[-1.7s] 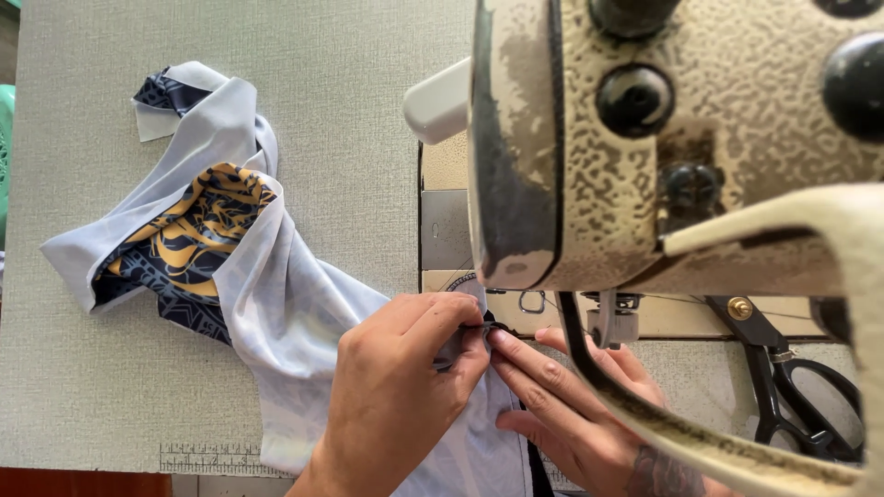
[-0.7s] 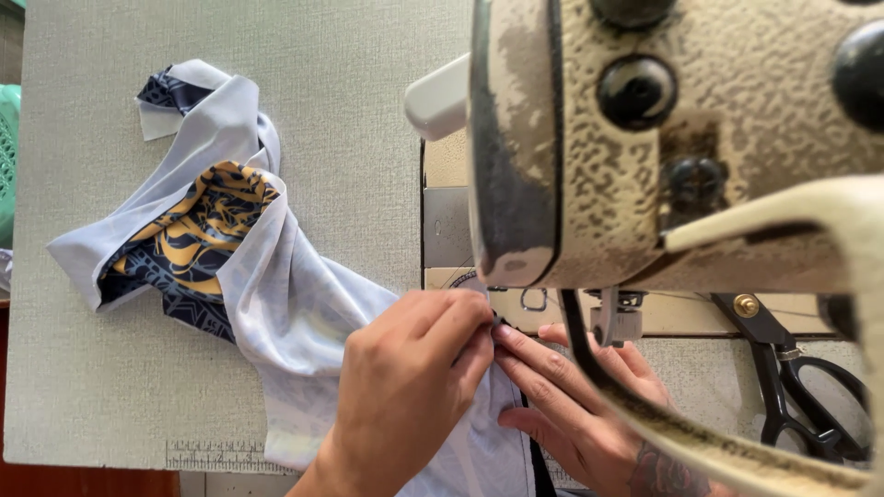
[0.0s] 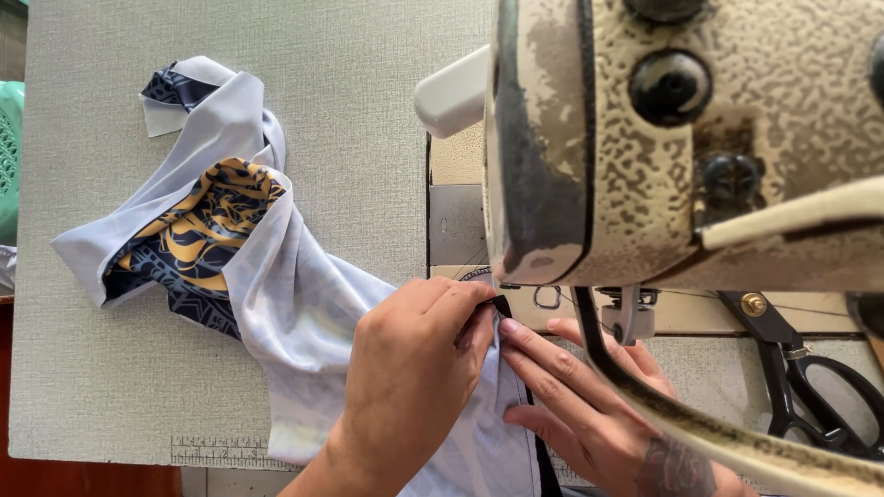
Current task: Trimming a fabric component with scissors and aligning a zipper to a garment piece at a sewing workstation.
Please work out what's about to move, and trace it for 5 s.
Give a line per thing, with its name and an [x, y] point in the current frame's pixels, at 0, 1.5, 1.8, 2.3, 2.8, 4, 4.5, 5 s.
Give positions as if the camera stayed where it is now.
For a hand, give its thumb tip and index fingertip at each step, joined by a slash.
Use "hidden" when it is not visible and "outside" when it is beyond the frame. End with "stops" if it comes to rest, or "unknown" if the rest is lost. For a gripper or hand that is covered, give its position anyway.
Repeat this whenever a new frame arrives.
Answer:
pale blue patterned garment piece with black zipper: [293, 287] [290, 255] [284, 244] [287, 239] [287, 233] [290, 231] [293, 230] [310, 238]
left hand: [485, 306]/[488, 299] [493, 249]/[493, 251] [489, 246]/[495, 241] [493, 234]/[492, 233] [495, 228]/[493, 228] [496, 228]/[497, 223] [497, 227]/[492, 231] [551, 424]/[497, 399]
right hand: [505, 411]/[507, 342] [505, 355]/[506, 295] [507, 345]/[507, 285] [511, 336]/[511, 269] [507, 328]/[509, 263] [509, 328]/[516, 270] [507, 327]/[529, 279] [543, 366]/[541, 351]

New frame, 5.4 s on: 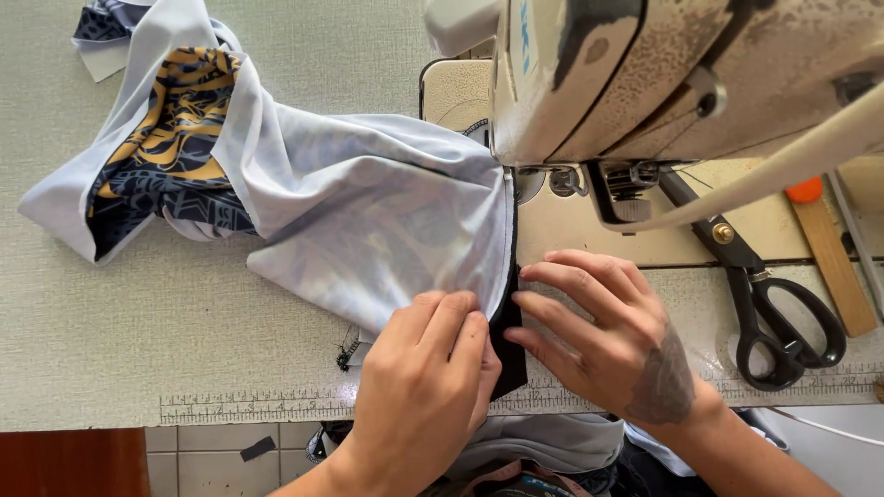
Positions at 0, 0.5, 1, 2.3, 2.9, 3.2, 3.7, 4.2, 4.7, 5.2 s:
pale blue patterned garment piece with black zipper: [297, 179] [294, 178] [280, 177] [294, 141] [284, 147] [282, 145] [281, 144] [276, 114] [281, 111] [279, 106]
left hand: [481, 329]/[481, 326] [512, 328]/[503, 326] [497, 258]/[517, 221] [507, 323]/[490, 262] [503, 317]/[494, 284] [514, 316]/[494, 301] [496, 270]/[498, 232] [490, 206]/[498, 171] [495, 234]/[497, 221] [487, 240]/[497, 224]
right hand: [509, 330]/[518, 299] [516, 331]/[518, 309] [515, 333]/[512, 295] [523, 310]/[516, 291] [523, 307]/[521, 300] [530, 307]/[522, 305] [533, 309]/[536, 313] [509, 273]/[513, 250] [523, 274]/[528, 273] [515, 277]/[513, 257]

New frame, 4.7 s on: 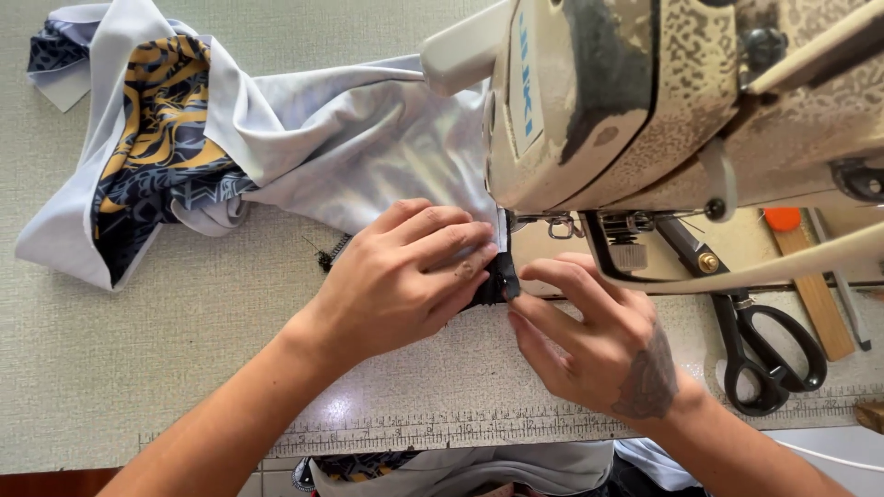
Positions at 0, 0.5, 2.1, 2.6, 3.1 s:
pale blue patterned garment piece with black zipper: [274, 145] [271, 140] [256, 113] [76, 143] [139, 271]
left hand: [491, 268]/[493, 255] [483, 274]/[493, 257] [473, 203]/[484, 147] [288, 96]/[257, 29] [382, 377]/[370, 302]
right hand: [519, 308]/[523, 307] [511, 311]/[509, 290] unknown

